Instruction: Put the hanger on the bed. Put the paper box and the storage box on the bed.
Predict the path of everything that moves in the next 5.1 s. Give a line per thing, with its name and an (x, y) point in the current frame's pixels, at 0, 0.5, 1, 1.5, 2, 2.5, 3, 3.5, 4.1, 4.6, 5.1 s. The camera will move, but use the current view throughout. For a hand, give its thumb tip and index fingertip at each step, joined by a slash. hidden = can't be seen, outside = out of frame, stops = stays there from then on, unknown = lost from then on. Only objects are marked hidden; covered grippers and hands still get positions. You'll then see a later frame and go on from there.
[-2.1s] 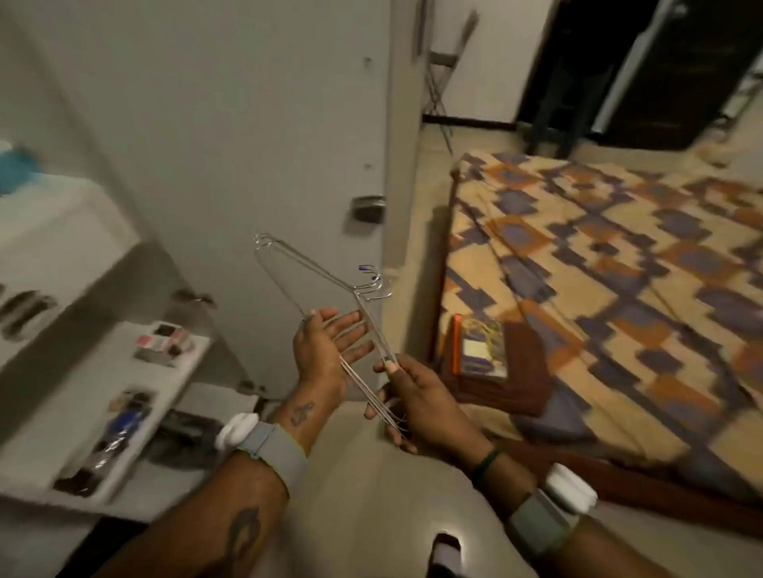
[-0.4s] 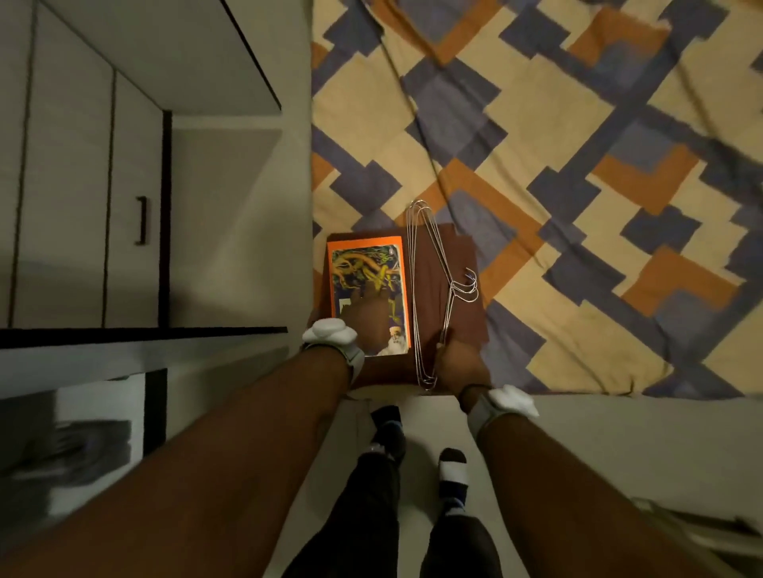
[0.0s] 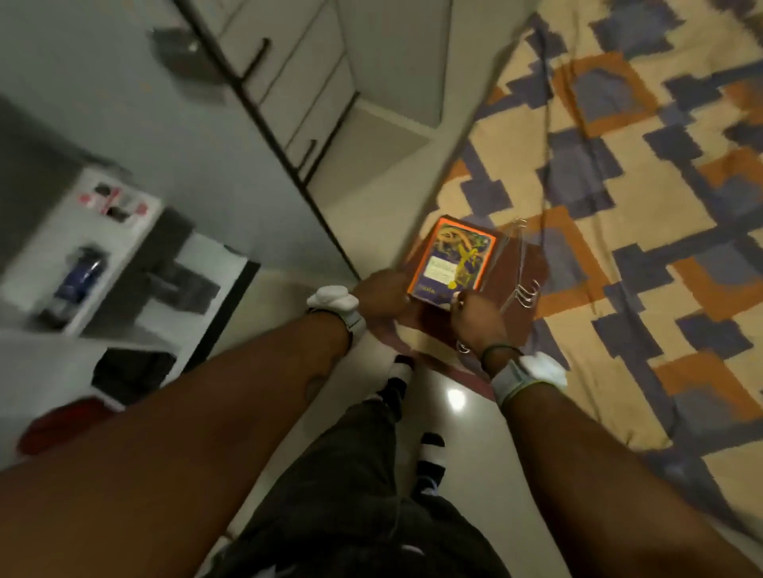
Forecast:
left hand: (402, 304)/(400, 303) (113, 415)/(126, 409) outside outside outside outside outside outside outside outside outside
right hand: (456, 300)/(459, 310) (167, 369)/(182, 368) outside outside outside outside outside outside outside outside outside

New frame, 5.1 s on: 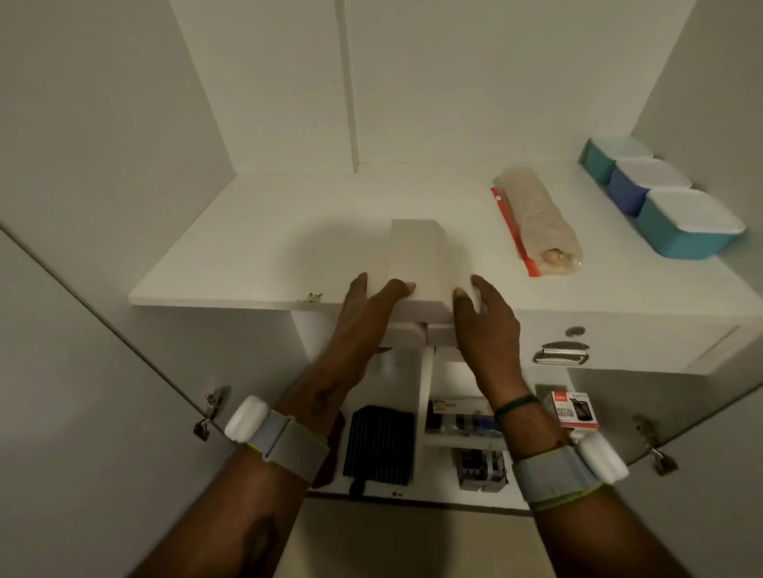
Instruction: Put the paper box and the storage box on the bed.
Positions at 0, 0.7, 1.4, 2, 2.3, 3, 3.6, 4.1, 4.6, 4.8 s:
white paper box: (418, 268) outside hidden hidden hidden hidden hidden hidden hidden hidden
white paper box: (392, 307) outside hidden hidden hidden hidden hidden hidden hidden hidden
white paper box: (452, 300) outside hidden hidden hidden hidden hidden hidden hidden hidden
left hand: (409, 280)/(370, 268) outside unknown
right hand: (461, 288)/(475, 273) outside unknown

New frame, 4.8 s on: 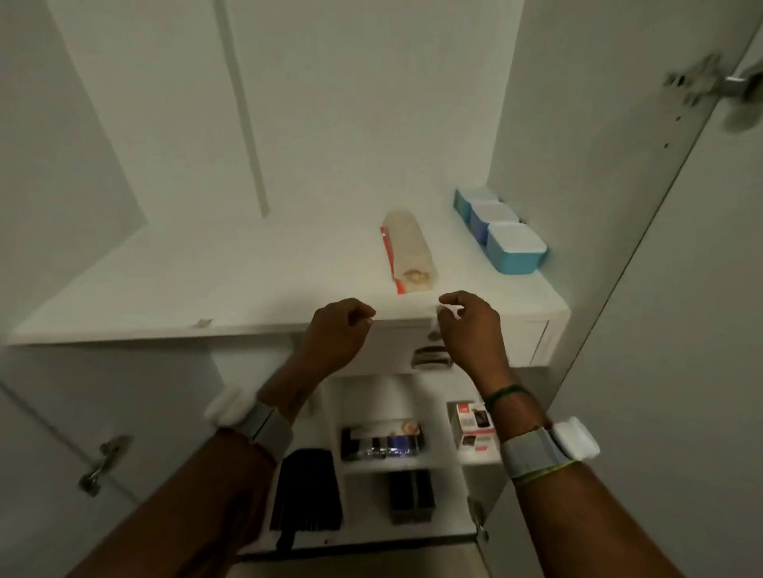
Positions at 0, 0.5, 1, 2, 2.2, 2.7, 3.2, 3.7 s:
blue storage box with white lid: (515, 248) (511, 241) (454, 236) (446, 239) (452, 233) (448, 235) stops
purple storage box with white lid: (491, 220) (491, 220) (494, 213) (451, 212) (460, 215) (452, 214) (447, 215) (445, 217)
teal storage box with white lid: (473, 203) (473, 203) (473, 203) (473, 203) (473, 203) (459, 192) (434, 189) (399, 207)
left hand: (367, 320)/(374, 314) (426, 230)/(438, 227) (452, 221)/(432, 213) (434, 167)/(440, 199) (448, 181)/(436, 203) (444, 182)/(430, 197) (442, 182)/(427, 200) (434, 186)/(423, 198)
right hand: (445, 310)/(442, 302) (498, 265)/(514, 251) (459, 223)/(471, 211) (435, 192)/(455, 189) (461, 171)/(461, 176) (472, 215)/(478, 219) (446, 190)/(465, 168) (431, 189)/(428, 172)

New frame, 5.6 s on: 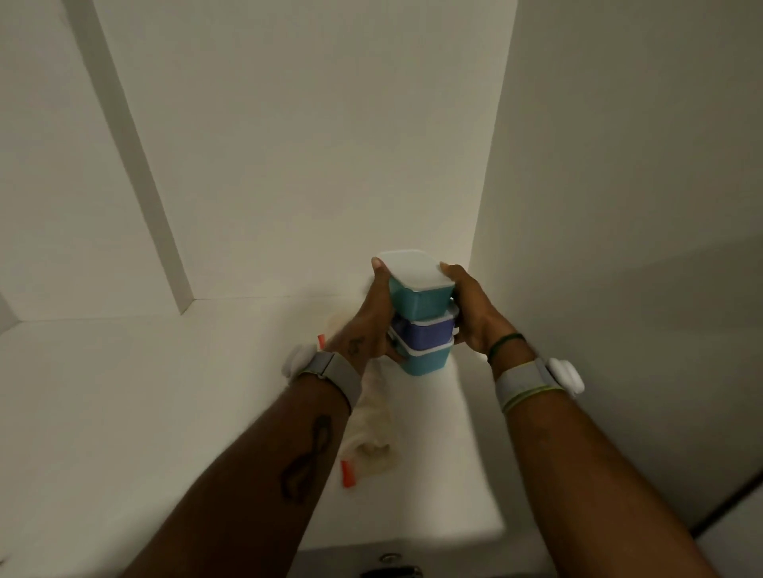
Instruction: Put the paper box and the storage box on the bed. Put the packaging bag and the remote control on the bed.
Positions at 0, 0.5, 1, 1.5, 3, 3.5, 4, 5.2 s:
blue storage box with white lid: (423, 356) (456, 489) outside hidden hidden hidden hidden hidden
purple storage box with white lid: (424, 329) (465, 461) outside hidden hidden hidden hidden hidden
teal storage box with white lid: (418, 284) (464, 407) hidden hidden hidden hidden hidden hidden
left hand: (385, 255)/(416, 292) (443, 338)/(485, 397) outside unknown
right hand: (441, 265)/(426, 285) (526, 392)/(498, 387) unknown

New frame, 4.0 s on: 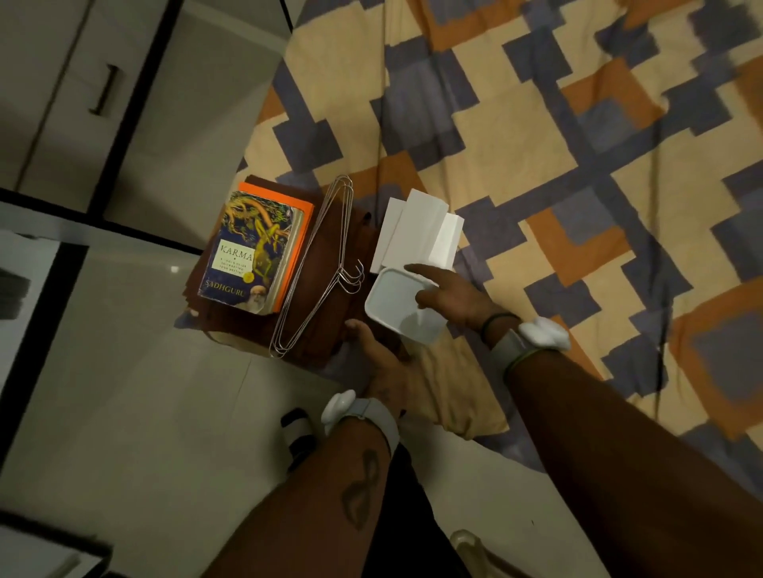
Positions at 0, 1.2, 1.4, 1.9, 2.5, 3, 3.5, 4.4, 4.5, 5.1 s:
rolled plastic bag with red zip: hidden hidden hidden hidden hidden hidden hidden outside outside (375, 406)
left hand: (359, 317)/(391, 330) outside outside unknown
right hand: (418, 297)/(411, 267) outside outside unknown

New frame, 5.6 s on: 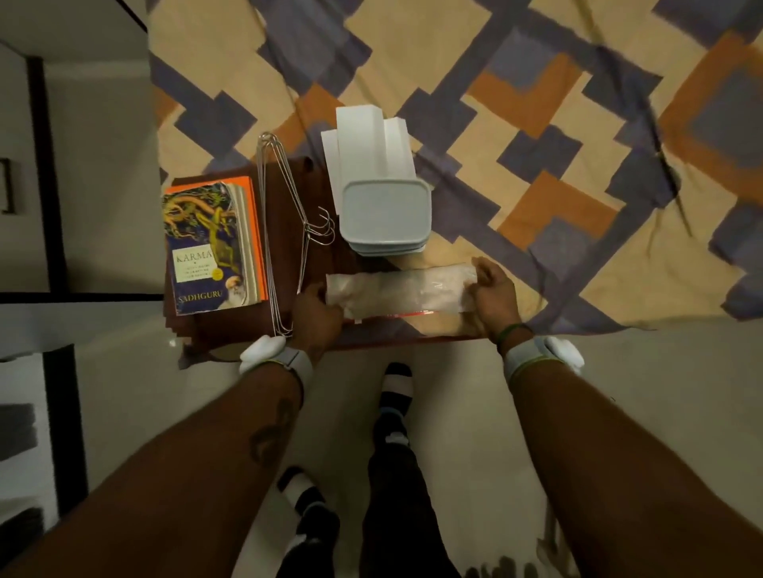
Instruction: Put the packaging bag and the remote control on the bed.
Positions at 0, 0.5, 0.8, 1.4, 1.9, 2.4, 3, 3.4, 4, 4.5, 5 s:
left hand: (339, 306)/(333, 290) (198, 398)/(207, 391) outside unknown
right hand: (471, 293)/(474, 269) (282, 367)/(281, 356) outside outside outside outside outside unknown

